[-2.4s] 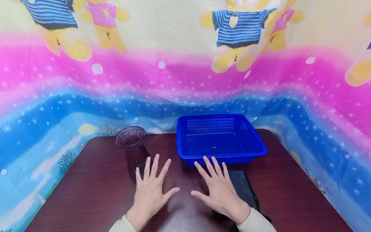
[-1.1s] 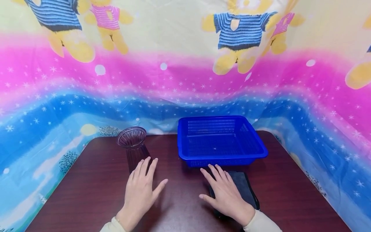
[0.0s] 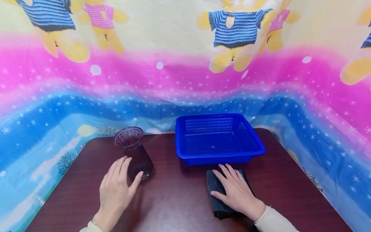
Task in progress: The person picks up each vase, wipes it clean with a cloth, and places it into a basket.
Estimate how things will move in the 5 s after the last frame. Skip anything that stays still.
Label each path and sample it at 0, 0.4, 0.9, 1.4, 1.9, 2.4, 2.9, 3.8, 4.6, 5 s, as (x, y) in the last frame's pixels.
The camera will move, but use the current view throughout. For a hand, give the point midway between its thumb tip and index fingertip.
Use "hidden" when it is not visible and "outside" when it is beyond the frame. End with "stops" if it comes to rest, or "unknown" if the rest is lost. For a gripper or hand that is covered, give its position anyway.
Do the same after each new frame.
dark gray cloth: (230, 193) (230, 193) (230, 193) (230, 193) (230, 193) (230, 193) (224, 189) (221, 186) (215, 185) (216, 185)
left hand: (137, 165) (129, 161) (124, 155) (127, 147) (131, 144) (135, 146) (135, 148) stops
right hand: (213, 182) (217, 181) (220, 182) (220, 183) (221, 189) (223, 190) (223, 191) (225, 188) (220, 188) (218, 188)

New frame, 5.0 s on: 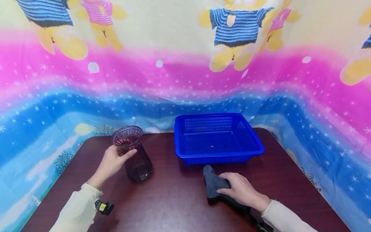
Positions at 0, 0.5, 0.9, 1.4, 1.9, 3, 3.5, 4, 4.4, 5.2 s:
dark gray cloth: (220, 188) (215, 186) (209, 186) (199, 185) (190, 182) (176, 176) (164, 174) (157, 168) (153, 163) (150, 159)
right hand: (218, 187) (212, 186) (205, 186) (196, 185) (188, 181) (174, 175) (164, 173) (157, 168) (154, 162) (151, 160)

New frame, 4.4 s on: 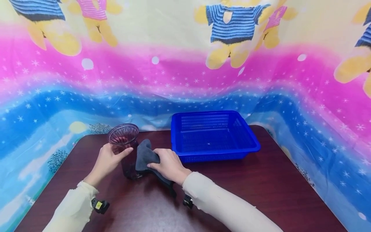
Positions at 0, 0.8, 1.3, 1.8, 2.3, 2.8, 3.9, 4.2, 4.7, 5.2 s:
dark gray cloth: (150, 161) (146, 157) (146, 160) (150, 167) (152, 172) (152, 171) (144, 155) (145, 156) (148, 164) (151, 170)
right hand: (150, 160) (147, 158) (147, 162) (152, 170) (155, 174) (153, 173) (144, 155) (145, 159) (148, 167) (153, 175)

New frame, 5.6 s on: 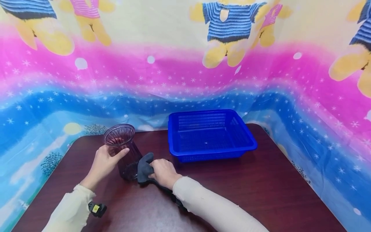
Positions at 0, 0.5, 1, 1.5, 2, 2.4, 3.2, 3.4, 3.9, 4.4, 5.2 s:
dark gray cloth: (149, 172) (146, 168) (143, 160) (141, 155) (143, 160) (145, 164) (149, 171) (149, 172) (150, 171) (148, 168) (143, 158)
right hand: (150, 176) (147, 171) (143, 161) (141, 157) (144, 163) (146, 167) (152, 175) (152, 175) (152, 175) (148, 170) (144, 160)

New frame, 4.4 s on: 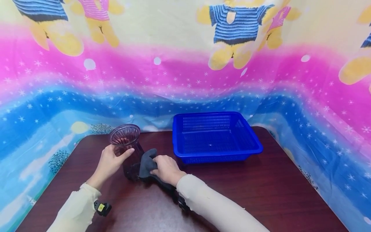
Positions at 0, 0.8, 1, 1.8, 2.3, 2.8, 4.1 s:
dark gray cloth: (152, 168) (147, 158) (146, 156) (146, 157) (148, 162) (150, 166) (152, 171)
right hand: (152, 170) (148, 160) (147, 157) (148, 160) (150, 165) (152, 170) (155, 175)

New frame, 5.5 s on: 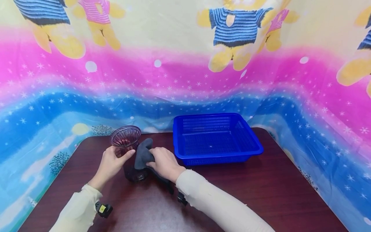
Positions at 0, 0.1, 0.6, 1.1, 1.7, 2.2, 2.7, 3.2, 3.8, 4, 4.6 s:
dark gray cloth: (147, 159) (147, 158) (145, 156) (147, 160) (151, 166) (153, 169) stops
right hand: (148, 161) (148, 160) (146, 158) (148, 162) (153, 169) (156, 173) stops

